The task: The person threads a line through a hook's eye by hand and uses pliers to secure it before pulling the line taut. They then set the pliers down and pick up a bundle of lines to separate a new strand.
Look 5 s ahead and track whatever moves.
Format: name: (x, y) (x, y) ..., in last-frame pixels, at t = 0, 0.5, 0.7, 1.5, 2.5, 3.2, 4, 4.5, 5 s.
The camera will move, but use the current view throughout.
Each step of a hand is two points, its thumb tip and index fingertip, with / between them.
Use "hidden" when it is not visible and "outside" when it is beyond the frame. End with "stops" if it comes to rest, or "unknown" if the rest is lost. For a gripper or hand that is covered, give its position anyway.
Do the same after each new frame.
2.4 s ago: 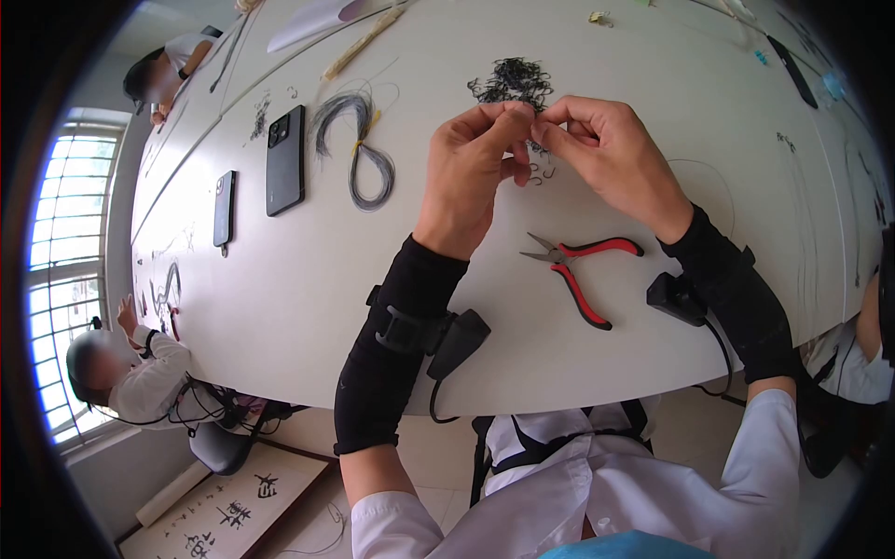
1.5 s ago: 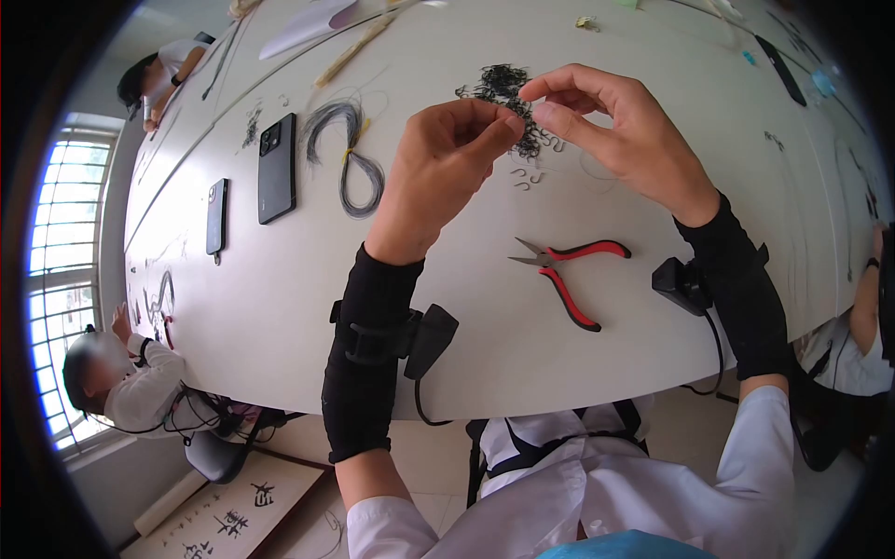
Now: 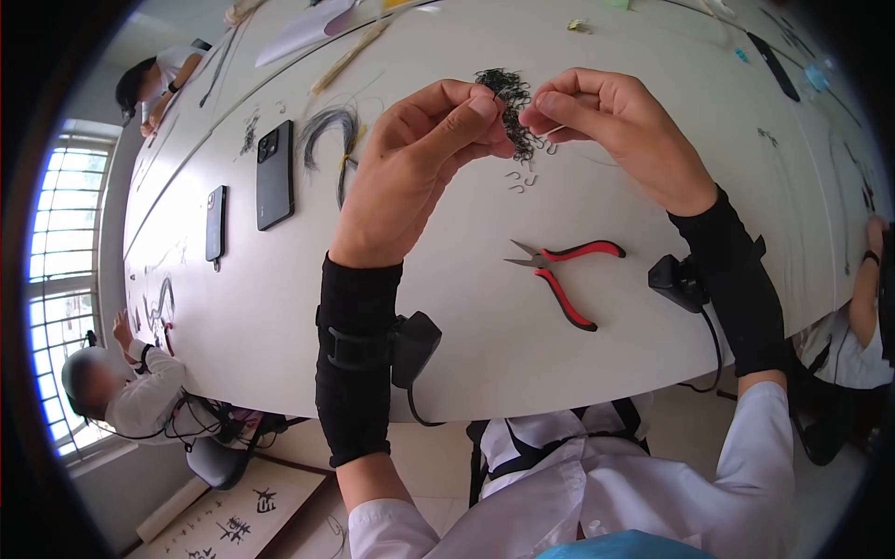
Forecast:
small black fishing hook: (501, 103) (382, 178) (422, 127) (510, 121) (519, 132) (523, 134) (521, 127) (521, 133) (521, 136)
thin strand of fishing line: (554, 131) (548, 106) (527, 171) (564, 164) stops
left hand: (483, 98)/(498, 119) (374, 177)/(373, 181) (413, 131)/(415, 129) (504, 130)/(498, 124) (512, 138)/(505, 131) (515, 138)/(510, 124) (515, 132)/(508, 125) (514, 141)/(509, 133) (518, 143)/(510, 139)
right hand: (548, 97)/(532, 108) (730, 0)/outside (654, 26)/(625, 18) (552, 104)/(552, 110) (533, 127)/(540, 136) (532, 127)/(539, 148) (530, 131)/(537, 148) (533, 132)/(537, 149) (543, 128)/(543, 140)

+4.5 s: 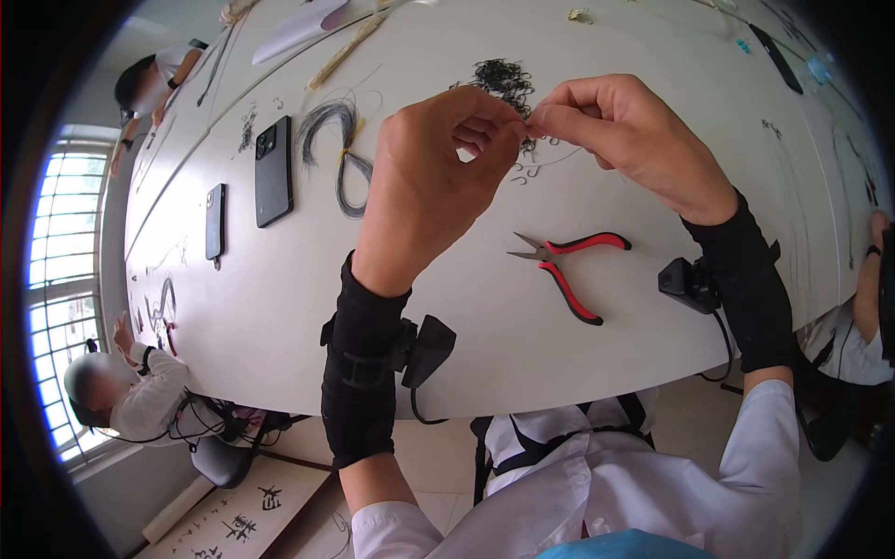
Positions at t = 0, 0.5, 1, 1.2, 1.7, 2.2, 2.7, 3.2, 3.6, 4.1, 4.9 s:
small black fishing hook: (524, 123) (525, 126) (509, 106) (505, 120) (522, 126) (510, 118) (529, 117) (531, 119) (523, 105) (524, 87) (548, 116)
left hand: (517, 131)/(512, 123) (522, 133)/(513, 129) (502, 110)/(500, 108) (498, 110)/(489, 106) (513, 130)/(510, 116) (500, 120)/(494, 109) (521, 135)/(519, 120) (528, 135)/(522, 122) (516, 111)/(514, 105) (518, 94)/(508, 88) (533, 119)/(530, 105)
right hand: (538, 122)/(542, 140) (547, 117)/(547, 130) (527, 112)/(524, 119) (533, 122)/(539, 120) (540, 112)/(545, 112) (540, 117)/(543, 110) (540, 113)/(541, 114) (535, 112)/(531, 124) (541, 105)/(526, 128) (534, 101)/(527, 106) (548, 92)/(550, 95)

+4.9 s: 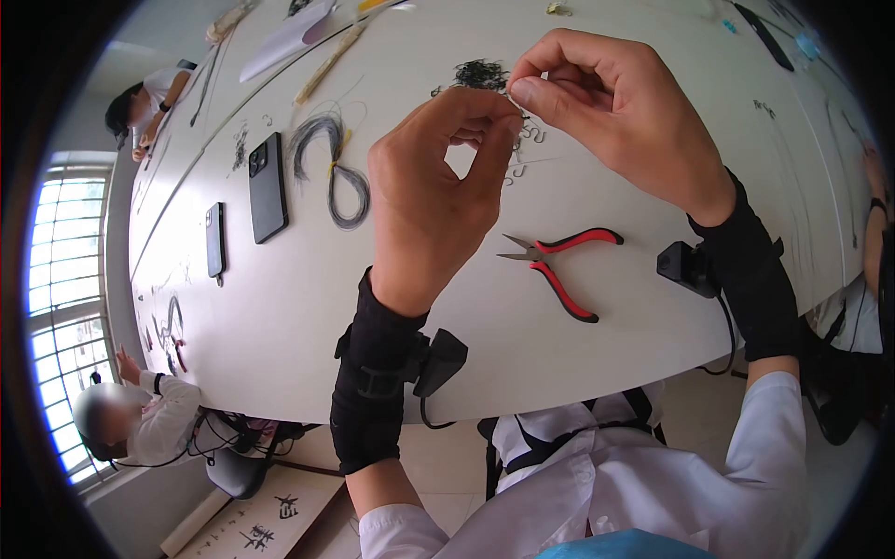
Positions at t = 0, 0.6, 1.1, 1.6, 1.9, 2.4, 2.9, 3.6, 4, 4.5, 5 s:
small black fishing hook: (524, 117) (497, 111) (491, 105) (515, 114) (529, 116) (488, 101) (513, 106) (500, 98) (533, 113) (512, 105) (498, 104)
thin strand of fishing line: (545, 159) (538, 160) (499, 202) (537, 163) (544, 161) (488, 192) (540, 160) (493, 200) (550, 158) (536, 158) (488, 203)
left hand: (509, 122)/(506, 108) (490, 109)/(487, 108) (485, 103)/(478, 102) (506, 122)/(502, 115) (515, 125)/(511, 115) (476, 99)/(472, 95) (503, 115)/(499, 105) (487, 103)/(486, 102) (516, 122)/(513, 117) (503, 113)/(503, 110) (491, 105)/(489, 104)
right hand: (520, 94)/(524, 96) (524, 100)/(531, 107) (515, 125)/(515, 123) (524, 105)/(528, 95) (529, 90)/(532, 93) (518, 128)/(522, 123) (527, 92)/(531, 96) (524, 103)/(528, 105) (537, 90)/(540, 84) (531, 109)/(535, 101) (529, 125)/(536, 116)

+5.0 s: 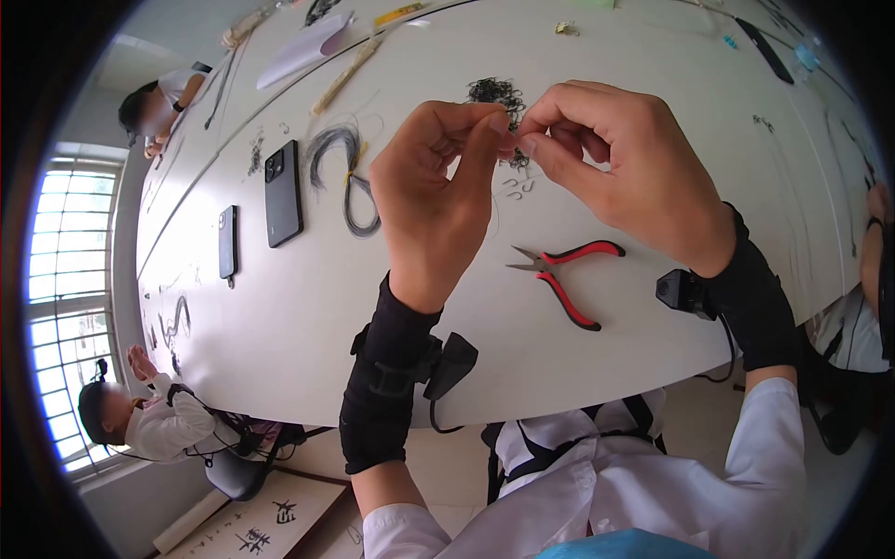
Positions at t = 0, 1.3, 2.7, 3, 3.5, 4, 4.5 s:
small black fishing hook: (509, 123) (518, 124) (513, 111) (524, 120) (526, 128) (527, 130) (509, 122)
thin strand of fishing line: (498, 212) (543, 173) (547, 173) (525, 211) (540, 210) (537, 178) (534, 215)
right hand: (536, 143)/(542, 135) (540, 139)/(546, 138) (527, 121)/(521, 114) (537, 119)/(540, 121) (537, 128)/(542, 130) (540, 130)/(545, 137) (524, 128)/(503, 91)

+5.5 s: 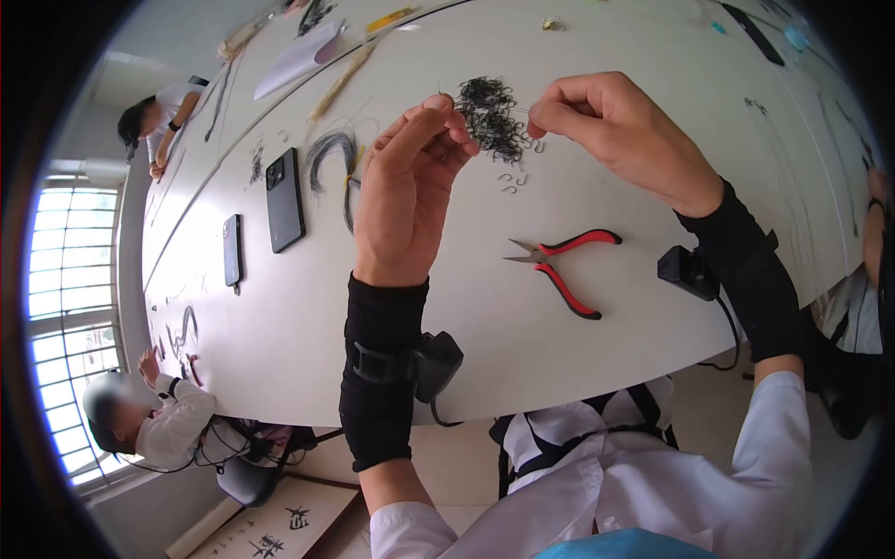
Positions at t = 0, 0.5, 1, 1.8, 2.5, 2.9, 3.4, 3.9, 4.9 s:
red and black needle-nose pliers: (548, 257) (559, 266) (599, 244) (552, 203) (549, 201) (548, 201) (615, 145) (554, 167) (535, 201)
small black fishing hook: (447, 98) (466, 161) (474, 181) (497, 177) (497, 176) (495, 175) (503, 183) (520, 191) (495, 172)
thin strand of fishing line: (496, 115) (574, 165) (576, 173) (529, 201) (526, 205) (526, 203) (535, 206) (543, 214) (515, 226)
left hand: (431, 105)/(449, 113) (452, 164)/(470, 170) (463, 185)/(476, 197) (486, 183)/(502, 192) (477, 182)/(502, 188) (476, 183)/(503, 191) (485, 183)/(505, 193) (497, 188)/(518, 200) (485, 179)/(494, 181)
right hand: (539, 116)/(539, 132) (558, 302)/(568, 243) (590, 258)/(603, 235) (550, 218)/(565, 198) (547, 216)/(564, 198) (545, 215)/(563, 198) (613, 144)/(612, 154) (542, 196)/(546, 189) (538, 201)/(540, 217)

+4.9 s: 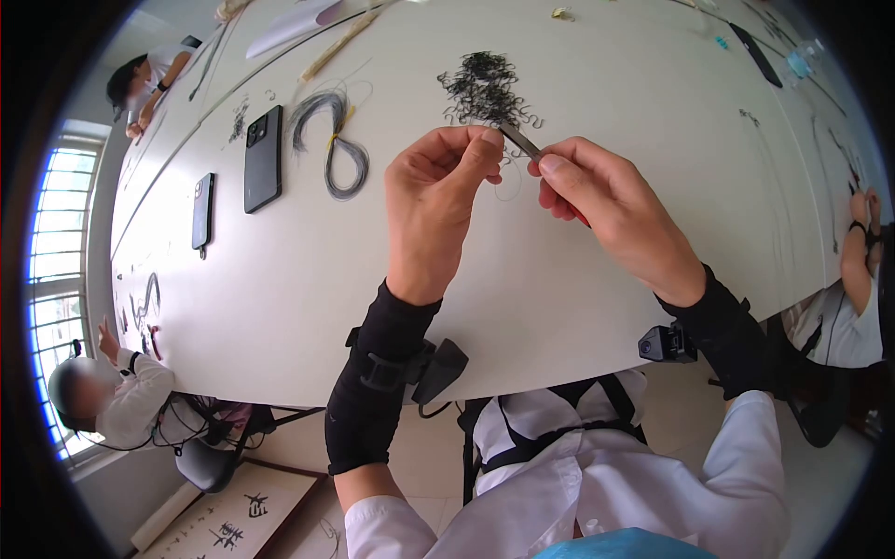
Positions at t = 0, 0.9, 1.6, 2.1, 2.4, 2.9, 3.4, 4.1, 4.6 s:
red and black needle-nose pliers: (543, 161) (755, 92) (757, 124) (601, 145) (643, 137) (547, 152) (540, 147) (550, 132) (546, 142)
small black fishing hook: (499, 131) (497, 138) (488, 128) (486, 127) (477, 127) (493, 125) (491, 129) (531, 151) (540, 167)
thin strand of fishing line: (515, 189) (592, 91) (610, 132) (540, 151) (548, 178) (500, 213) (494, 214) (489, 231) (509, 177)
left hand: (490, 136)/(496, 141) (482, 137)/(498, 150) (471, 129)/(493, 136) (472, 132)/(492, 135) (458, 129)/(484, 134) (476, 134)/(493, 136) (472, 133)/(492, 136) (506, 164)/(517, 134) (518, 180)/(522, 167)
right hand: (544, 161)/(540, 184) (756, 77)/(739, 87) (743, 119)/(750, 133) (606, 148)/(595, 165) (641, 137)/(649, 143) (546, 147)/(538, 179) (537, 145)/(529, 170) (553, 149)/(529, 149) (555, 148)/(528, 156)

